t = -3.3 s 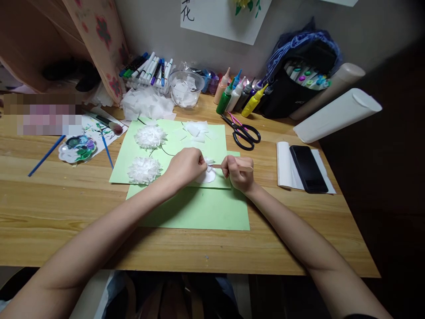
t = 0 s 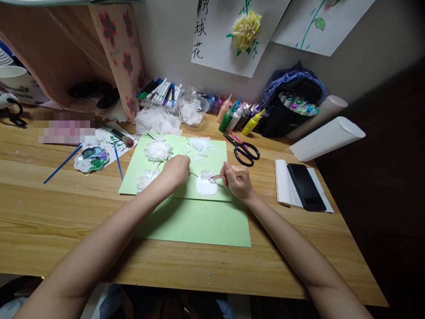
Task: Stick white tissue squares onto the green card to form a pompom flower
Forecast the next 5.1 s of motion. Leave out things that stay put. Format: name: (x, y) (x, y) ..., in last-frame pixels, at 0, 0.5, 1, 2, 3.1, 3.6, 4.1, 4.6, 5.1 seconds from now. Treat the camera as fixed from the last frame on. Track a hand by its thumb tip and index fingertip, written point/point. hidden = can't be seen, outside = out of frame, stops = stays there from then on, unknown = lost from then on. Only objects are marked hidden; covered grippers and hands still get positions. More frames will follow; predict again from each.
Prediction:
wooden craft stick: (229, 175) (242, 162) (249, 159) (235, 168) (233, 169) (233, 169) (234, 167) (236, 167) (242, 164)
white tissue square: hidden hidden (202, 144) (216, 169) (214, 170) (214, 170) (215, 168) (216, 168) (224, 162)
left hand: (186, 173)/(186, 176) (202, 154)/(203, 152) (208, 144)/(203, 148) (194, 206)/(222, 166) unknown
right hand: (226, 162)/(227, 184) (249, 148)/(244, 165) (242, 149)/(234, 155) (222, 165)/(228, 169) (220, 166)/(227, 169) (220, 166)/(227, 169) (221, 165)/(227, 168) (223, 164)/(228, 168) (232, 160)/(234, 164)

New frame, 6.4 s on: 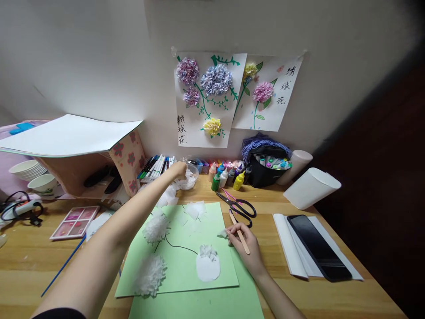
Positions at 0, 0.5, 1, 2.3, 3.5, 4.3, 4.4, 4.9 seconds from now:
wooden craft stick: (239, 232) (239, 232) (239, 233) (242, 238) (233, 279) (224, 284) (224, 285) (223, 277)
white tissue square: (223, 234) (223, 234) (223, 234) (223, 236) (208, 276) (206, 281) (206, 281) (206, 270)
left hand: (184, 180)/(184, 178) (180, 180)/(184, 176) (188, 176)/(186, 175) (184, 219)/(186, 214) (204, 285)/(208, 287) (199, 279)/(203, 280) (199, 277)/(202, 279) (197, 261)/(199, 261)
right hand: (227, 230)/(233, 235) (227, 231)/(232, 235) (227, 231)/(232, 235) (228, 233)/(234, 235) (217, 290)/(224, 285) (220, 283)/(218, 293) (215, 285)/(215, 292) (216, 280)/(216, 286)

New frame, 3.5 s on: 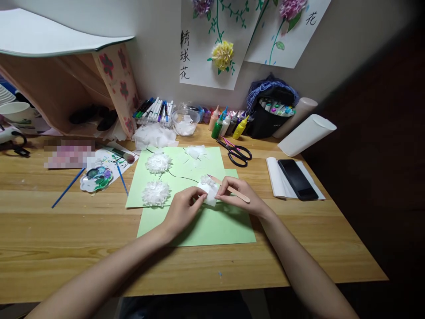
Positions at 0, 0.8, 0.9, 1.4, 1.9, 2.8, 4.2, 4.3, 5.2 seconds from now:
wooden craft stick: (231, 190) (223, 194) (222, 196) (221, 191) (222, 196) (217, 175) stops
left hand: (205, 195)/(208, 198) (200, 194)/(203, 196) (200, 193)/(202, 196) (198, 183)/(199, 185) stops
right hand: (217, 198)/(222, 196) (219, 192)/(216, 202) (215, 195)/(213, 203) (216, 192)/(214, 199) (217, 194)/(215, 204) (212, 162)/(217, 183) (211, 164)/(215, 187) stops

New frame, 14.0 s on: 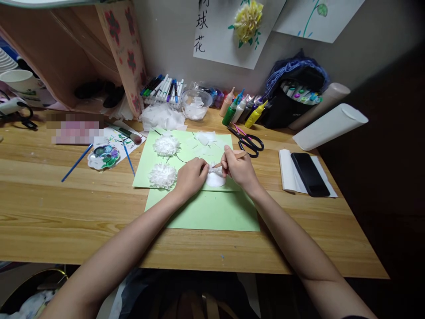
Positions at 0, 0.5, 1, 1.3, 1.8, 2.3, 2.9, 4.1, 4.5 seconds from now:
wooden craft stick: (230, 159) (258, 166) (266, 168) (264, 170) (262, 172) (265, 173) (265, 175) (250, 178) (248, 174)
white tissue square: hidden hidden (208, 138) (233, 163) (221, 164) (230, 176) (227, 175) (223, 170) (222, 169)
left hand: (207, 166)/(207, 170) (201, 150)/(200, 148) (204, 144)/(205, 145) (227, 159)/(223, 162) (220, 161)/(213, 157) (228, 178)/(227, 172) (225, 175)/(224, 170) (202, 164)/(203, 166) (201, 164)/(202, 166)
right hand: (222, 144)/(225, 168) (265, 151)/(256, 170) (273, 154)/(261, 171) (267, 155)/(256, 176) (264, 156)/(254, 178) (265, 155)/(259, 180) (266, 160)/(258, 184) (248, 166)/(242, 185) (246, 162)/(241, 182)

